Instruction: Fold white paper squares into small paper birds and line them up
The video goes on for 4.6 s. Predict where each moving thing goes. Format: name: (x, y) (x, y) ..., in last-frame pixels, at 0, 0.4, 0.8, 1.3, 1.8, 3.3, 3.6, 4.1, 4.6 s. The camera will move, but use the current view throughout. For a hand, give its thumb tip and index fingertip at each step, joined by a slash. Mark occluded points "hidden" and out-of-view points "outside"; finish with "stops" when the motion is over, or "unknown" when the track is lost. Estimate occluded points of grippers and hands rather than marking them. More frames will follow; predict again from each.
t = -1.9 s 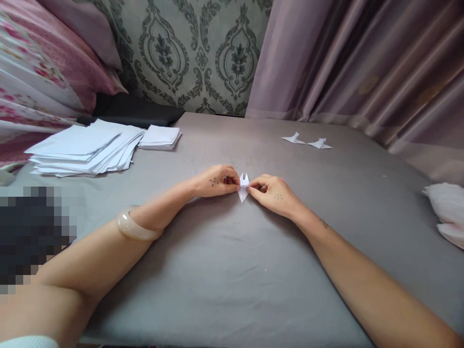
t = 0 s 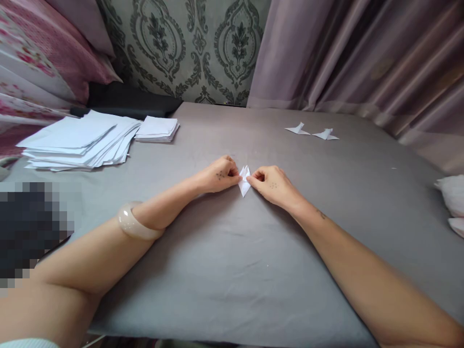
white folded paper bird: (244, 181) (244, 181) (246, 181) (245, 181) (245, 180) (251, 171) (249, 183) (243, 180) (243, 174)
left hand: (239, 179)/(235, 182) (239, 178)/(236, 179) (239, 182)/(240, 186) (229, 182)/(237, 189) (227, 174)/(239, 178) (250, 171)/(245, 176) (243, 182)/(236, 187) (238, 178)/(229, 185) (236, 183)/(240, 180)
right hand: (249, 179)/(252, 185) (251, 179)/(254, 184) (257, 184)/(246, 185) (263, 189)/(256, 193) (267, 182)/(255, 183) (253, 168)/(257, 167) (254, 181)/(254, 183) (260, 186)/(245, 173) (251, 181)/(246, 182)

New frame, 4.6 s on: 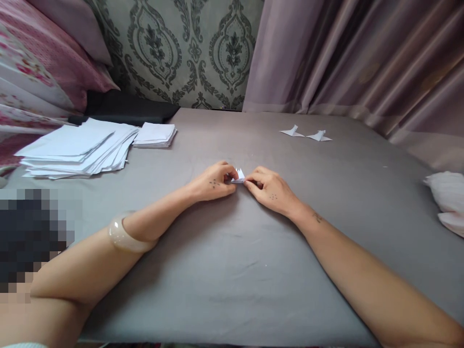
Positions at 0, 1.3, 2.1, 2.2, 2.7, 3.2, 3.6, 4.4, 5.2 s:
left hand: (233, 185)/(237, 183) (236, 179)/(229, 185) (235, 180)/(238, 184) (234, 183)/(237, 186) (230, 190)/(232, 193) (231, 185)/(231, 179) (232, 182)/(234, 180) (225, 187)/(235, 176) (237, 187)/(239, 186)

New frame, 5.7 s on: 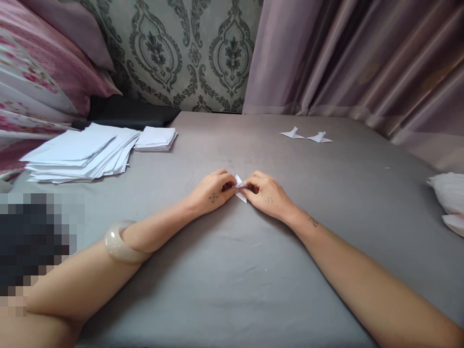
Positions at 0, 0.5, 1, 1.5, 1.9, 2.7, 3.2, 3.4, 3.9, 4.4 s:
left hand: (238, 189)/(237, 189) (236, 187)/(231, 191) (237, 188)/(233, 191) (231, 190)/(237, 183) (244, 191)/(242, 184) (231, 181)/(237, 171) (224, 178)/(232, 170) (230, 185)/(239, 177) (248, 189)/(246, 189) (251, 192)/(249, 188)
right hand: (243, 189)/(241, 191) (244, 189)/(245, 192) (258, 179)/(253, 176) (257, 183)/(250, 178) (257, 185)/(247, 180) (253, 186)/(248, 188) (260, 186)/(251, 182) (259, 189)/(251, 185) (250, 192)/(252, 192) (263, 185)/(257, 181)

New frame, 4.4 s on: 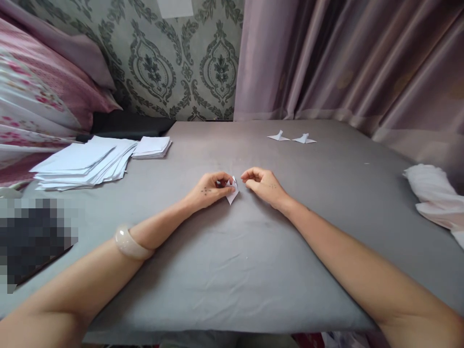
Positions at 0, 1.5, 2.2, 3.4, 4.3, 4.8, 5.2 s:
right hand: (247, 183)/(242, 179) (234, 180)/(237, 188) (231, 182)/(238, 186) (237, 184)/(240, 186) (238, 186)/(243, 188) (238, 187)/(244, 188) (239, 186)/(247, 189)

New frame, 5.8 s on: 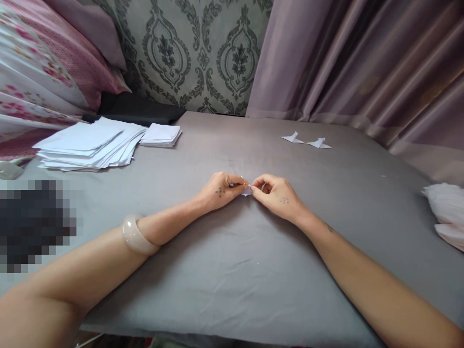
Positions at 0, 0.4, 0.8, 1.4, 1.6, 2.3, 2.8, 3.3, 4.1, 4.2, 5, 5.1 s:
white folded paper bird: (247, 189) (247, 190) (246, 188) (237, 180) (237, 177) (241, 183) (240, 190) stops
left hand: (248, 186)/(249, 192) (249, 186)/(248, 191) (248, 186)/(249, 189) (244, 186)/(230, 187) (241, 186)/(235, 185) (235, 182)/(236, 169) (239, 186)/(240, 186) stops
right hand: (253, 189)/(252, 192) (254, 188)/(254, 192) (254, 188)/(253, 191) (261, 184)/(255, 181) (262, 186)/(256, 181) (248, 183)/(246, 185) (248, 187)/(246, 185) (247, 187)/(244, 187) (240, 181)/(246, 187) (241, 182)/(245, 187) (244, 183)/(248, 186) (245, 184)/(249, 186)

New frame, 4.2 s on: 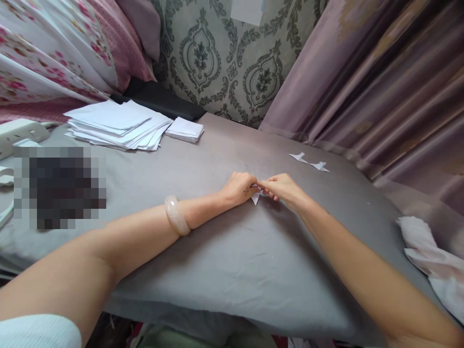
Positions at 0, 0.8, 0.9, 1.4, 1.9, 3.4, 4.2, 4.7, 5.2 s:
white folded paper bird: (257, 193) (257, 193) (257, 192) (258, 191) (258, 193) (245, 173) (277, 148) stops
left hand: (257, 189)/(258, 190) (257, 189)/(258, 191) (257, 189)/(258, 191) (258, 189)/(259, 193) (258, 189)/(261, 193) (244, 170)/(238, 175) (276, 148)/(271, 147) (280, 149)/(274, 149) (282, 151)/(274, 151)
right hand: (258, 186)/(262, 192) (261, 188)/(265, 191) (261, 189)/(266, 191) (263, 190)/(269, 192) (265, 190)/(270, 193) (270, 181)/(270, 174) (278, 180)/(275, 175) (278, 181)/(273, 176) (276, 181)/(271, 176)

